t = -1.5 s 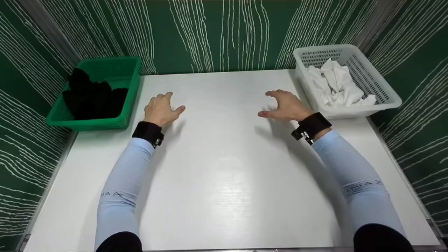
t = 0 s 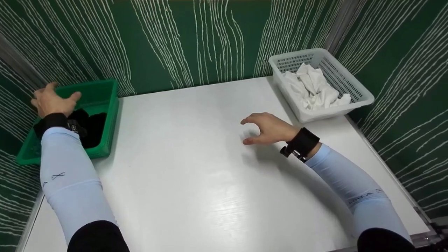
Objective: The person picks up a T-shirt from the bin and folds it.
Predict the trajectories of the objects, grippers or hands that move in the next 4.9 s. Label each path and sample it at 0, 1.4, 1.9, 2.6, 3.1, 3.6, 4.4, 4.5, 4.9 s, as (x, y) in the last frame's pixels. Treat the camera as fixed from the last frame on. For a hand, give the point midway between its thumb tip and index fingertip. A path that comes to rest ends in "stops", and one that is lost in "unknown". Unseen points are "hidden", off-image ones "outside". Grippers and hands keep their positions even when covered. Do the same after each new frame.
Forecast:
black T-shirt: (90, 127) hidden hidden (90, 117) (91, 98) (107, 78) (202, 125) (204, 126) (207, 126)
right hand: (252, 132) (255, 138) (257, 140) (256, 141) (253, 138) (252, 137) (247, 131) (245, 130) (229, 131)

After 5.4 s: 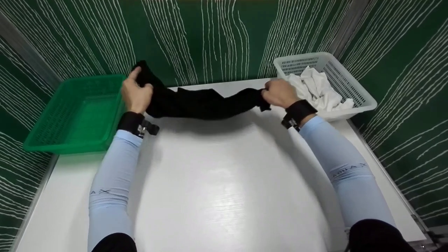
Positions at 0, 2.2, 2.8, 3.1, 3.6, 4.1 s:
black T-shirt: (202, 104) (210, 118) (217, 122) (215, 119) (214, 122) (211, 118)
left hand: (155, 76) (198, 124) (193, 120) (172, 101) (189, 123) unknown

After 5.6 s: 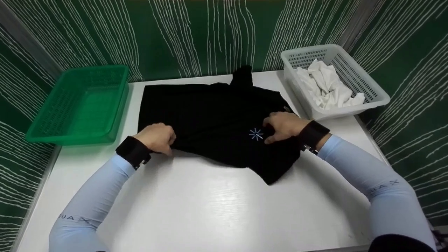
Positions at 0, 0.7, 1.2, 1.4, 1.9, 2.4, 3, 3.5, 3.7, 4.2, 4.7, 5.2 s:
black T-shirt: (217, 122) (219, 128) (220, 131) (220, 135) (220, 134) (221, 132) (221, 132) (221, 134) (221, 134) (219, 130) (217, 136) (216, 126)
left hand: (178, 150) (183, 134) (183, 136) (184, 128) (195, 108) (190, 100) (193, 119) (176, 184) (167, 180) (153, 174) (146, 179) (142, 137)
right hand: (274, 134) (272, 129) (274, 125) (271, 113) (257, 103) (268, 96) (271, 113) (303, 182) (303, 183) (303, 177) (300, 183) (295, 128)

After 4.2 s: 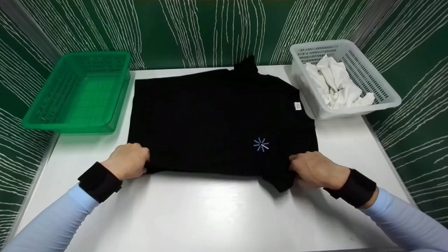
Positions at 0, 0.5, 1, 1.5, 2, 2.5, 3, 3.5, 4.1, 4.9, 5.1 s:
black T-shirt: (223, 125) (221, 131) (221, 121) (218, 112) (219, 109) (219, 109) (219, 109) (219, 113) stops
left hand: (154, 167) (146, 172) (144, 129) (138, 110) (144, 108) (143, 135) (141, 138) (140, 143) (175, 141) (218, 124) (196, 122)
right hand: (308, 177) (304, 183) (302, 127) (299, 87) (291, 82) (308, 126) (320, 118) (316, 122) (302, 129) (257, 120) (272, 115)

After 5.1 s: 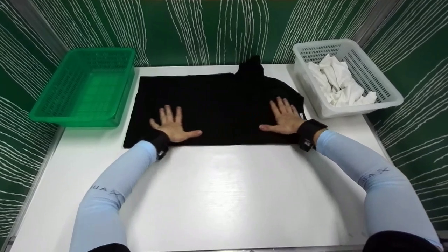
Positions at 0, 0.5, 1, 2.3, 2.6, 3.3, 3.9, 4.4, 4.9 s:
black T-shirt: (221, 110) (221, 110) (221, 111) (223, 136) (225, 137) (227, 137) (228, 136) (225, 134) (223, 149)
left hand: (199, 118) (167, 118) (188, 122) (186, 147) (183, 142) (182, 99) (180, 103) (177, 103) (165, 125)
right hand: (274, 112) (292, 111) (274, 127) (281, 154) unknown

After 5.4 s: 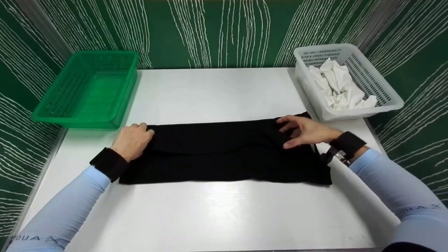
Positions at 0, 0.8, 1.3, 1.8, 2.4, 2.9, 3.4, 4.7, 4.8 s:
black T-shirt: (225, 151) (226, 151) (228, 151) (227, 151) (226, 151) (227, 151) (225, 147) (235, 140) (235, 141)
left hand: (153, 136) (194, 134) (204, 132) (239, 135) (169, 133) (173, 134) (194, 138) (247, 152) (247, 151)
right hand: (291, 135) (280, 131) (280, 128) (244, 139) (299, 133) (295, 138) (269, 152) (245, 97) (245, 97)

